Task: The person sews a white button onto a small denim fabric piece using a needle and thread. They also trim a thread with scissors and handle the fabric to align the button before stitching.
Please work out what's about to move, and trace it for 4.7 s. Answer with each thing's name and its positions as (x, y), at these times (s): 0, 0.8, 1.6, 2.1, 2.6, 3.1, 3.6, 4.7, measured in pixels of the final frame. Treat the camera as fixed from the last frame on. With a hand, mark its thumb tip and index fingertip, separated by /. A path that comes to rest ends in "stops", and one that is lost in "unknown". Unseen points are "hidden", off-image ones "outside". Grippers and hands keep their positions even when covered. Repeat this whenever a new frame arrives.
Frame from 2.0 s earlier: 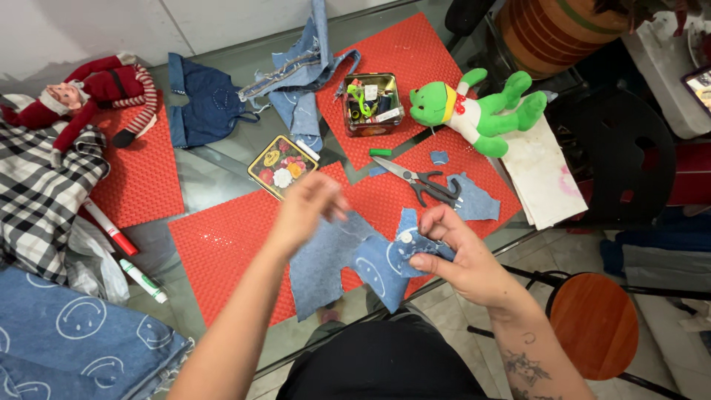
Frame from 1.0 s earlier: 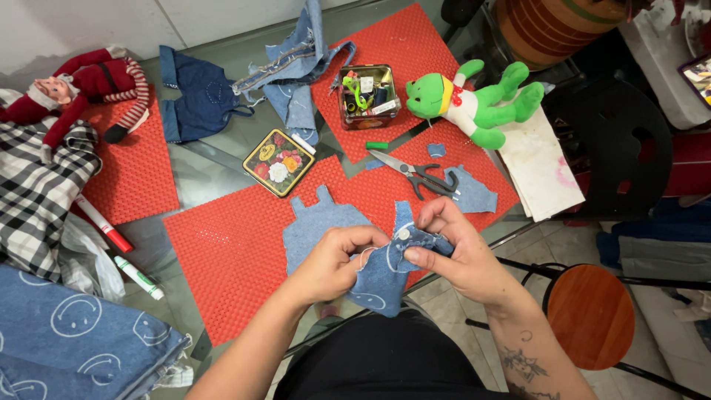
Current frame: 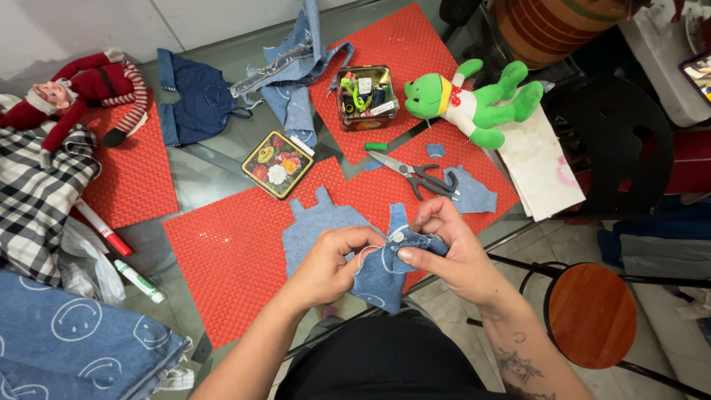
small smiley-print denim piece with white button: (390, 260) (390, 260) (386, 261) (385, 260) (385, 261) (394, 247) (394, 243) (400, 233)
sewing needle with white thread: (368, 250) (367, 251) (364, 248) (360, 249) (360, 251) (372, 250) (387, 249) (326, 240)
left hand: (378, 253)/(385, 250) (382, 253)/(388, 250) (375, 253)/(383, 251) (377, 255)/(384, 251) (375, 252)/(381, 242) (383, 265)/(381, 243) (386, 256)/(380, 246) (319, 237)/(320, 236)
right hand: (405, 254)/(417, 223) (405, 250)/(422, 215) (401, 252)/(419, 217) (399, 257)/(410, 226) (399, 255)/(414, 221) (399, 248)/(418, 217) (395, 250)/(412, 219) (411, 229)/(435, 206)

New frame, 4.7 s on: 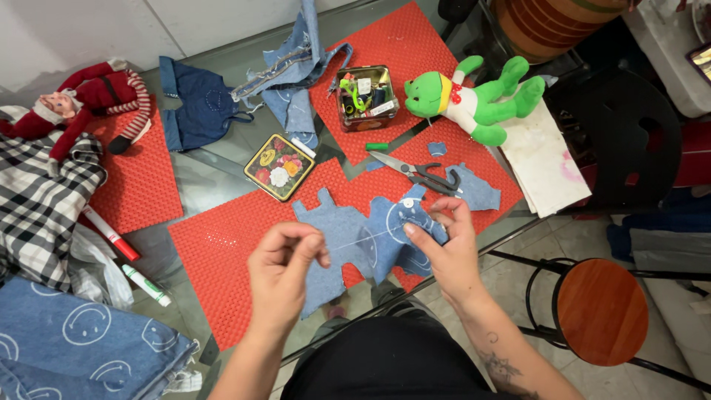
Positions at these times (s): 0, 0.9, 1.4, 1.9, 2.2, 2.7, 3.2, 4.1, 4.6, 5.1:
small smiley-print denim piece with white button: (398, 233) (409, 222) stops
sewing needle with white thread: (322, 242) (359, 231) (401, 222) (401, 222) (401, 222) (400, 222) (402, 221) hidden hidden hidden
left hand: (315, 240)/(317, 239) (351, 238)/(356, 233) (396, 231)/(391, 228) (397, 231)/(391, 228) (397, 233)/(390, 230) (397, 232)/(389, 231) (399, 235)/(391, 234) (402, 229)/(395, 232) (406, 232)/(397, 228) (407, 232)/(400, 222)
right hand: (408, 229)/(432, 206) (422, 215)/(446, 199) (419, 220)/(445, 202) (417, 220)/(443, 202) (416, 220)/(442, 203) (415, 222)/(442, 203) (413, 225)/(440, 208) (411, 225)/(439, 211) (418, 221)/(440, 200) (420, 222)/(441, 200)

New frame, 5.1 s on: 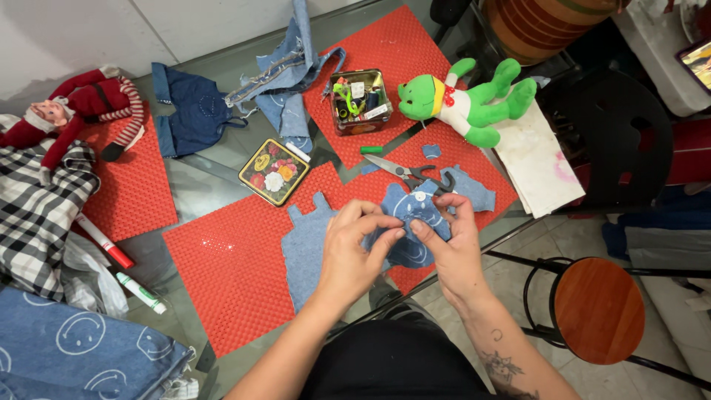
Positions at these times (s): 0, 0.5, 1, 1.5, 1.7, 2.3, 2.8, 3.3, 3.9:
small smiley-print denim piece with white button: (408, 223) (409, 220) (409, 236) (402, 259) (399, 242) (385, 250) (391, 249) (385, 251) (383, 253)
sewing needle with white thread: hidden hidden hidden (402, 246) (392, 229) (351, 205) (280, 191) (254, 184) (354, 233)
left hand: (401, 234)/(395, 224) (398, 232)/(388, 220) (380, 208)/(385, 222) (395, 248)/(396, 248) (391, 229)/(393, 231) (339, 190)/(342, 195) (263, 176)/(265, 179) (236, 166)/(239, 169) (360, 254)/(374, 249)
right hand: (415, 224)/(435, 202) (407, 229)/(433, 199) (420, 243)/(437, 232) (415, 253)/(433, 260) (411, 244)/(429, 227) (400, 248)/(412, 223) (406, 250)/(417, 223) (402, 254)/(412, 227) (397, 251)/(410, 222)

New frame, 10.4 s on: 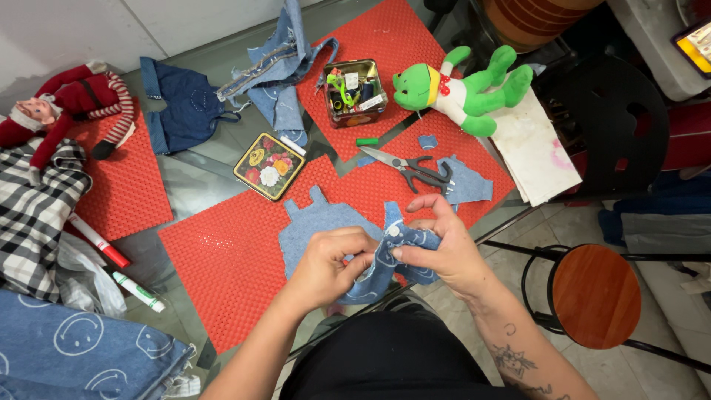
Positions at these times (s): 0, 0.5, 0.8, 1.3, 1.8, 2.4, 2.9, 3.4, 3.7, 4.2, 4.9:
small smiley-print denim piece with white button: (387, 256) (389, 252) (387, 256) (386, 257) (387, 257) (397, 242) (400, 239) (397, 232) (401, 224) (398, 224) (404, 222)
sewing needle with white thread: (372, 258) (377, 258) (375, 258) (375, 259) (376, 246) (389, 235) (394, 231) (357, 211) (273, 209) (272, 218) (392, 222)
left hand: (373, 258)/(378, 252) (374, 258)/(378, 253) (374, 258)/(380, 253) (375, 259)/(381, 254) (376, 249)/(379, 241) (385, 246)/(384, 231) (385, 237)/(390, 227) (345, 209)/(345, 207) (241, 194)/(240, 190) (257, 195)/(254, 190) (388, 232)/(385, 224)
right hand: (397, 254)/(410, 208) (396, 263)/(403, 207) (395, 265)/(402, 208) (394, 263)/(402, 207) (399, 253)/(401, 206) (397, 233)/(405, 202) (401, 231)/(409, 204) (404, 227)/(406, 208) (408, 223)/(407, 209) stops

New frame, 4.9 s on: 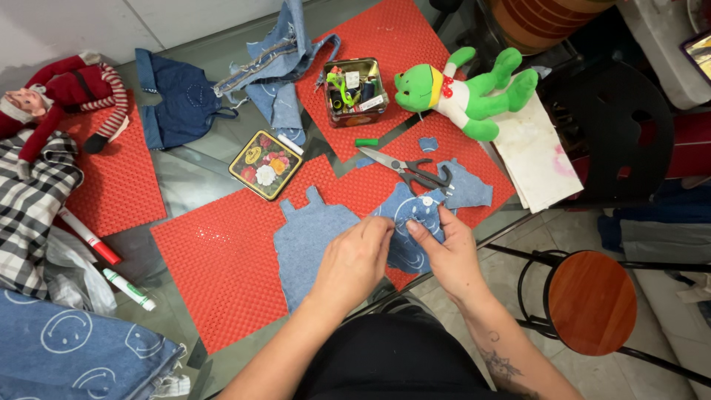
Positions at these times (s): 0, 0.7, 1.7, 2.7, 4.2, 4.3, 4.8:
small smiley-print denim piece with white button: (405, 226) (408, 224) (410, 223) (403, 229) (391, 255) stops
sewing needle with white thread: (394, 226) (399, 223) (404, 224) hidden (362, 205) (329, 192) (316, 203)
left hand: (390, 235)/(387, 228) (393, 234)/(389, 227) (398, 235)/(398, 226) (382, 197)/(385, 208) (339, 183)/(344, 187) (309, 170)/(315, 175) (310, 185)/(314, 187)
right hand: (411, 224)/(408, 211) (413, 224)/(412, 211) (415, 224)/(413, 216) (427, 243)/(422, 236) (415, 248)/(413, 230) stops

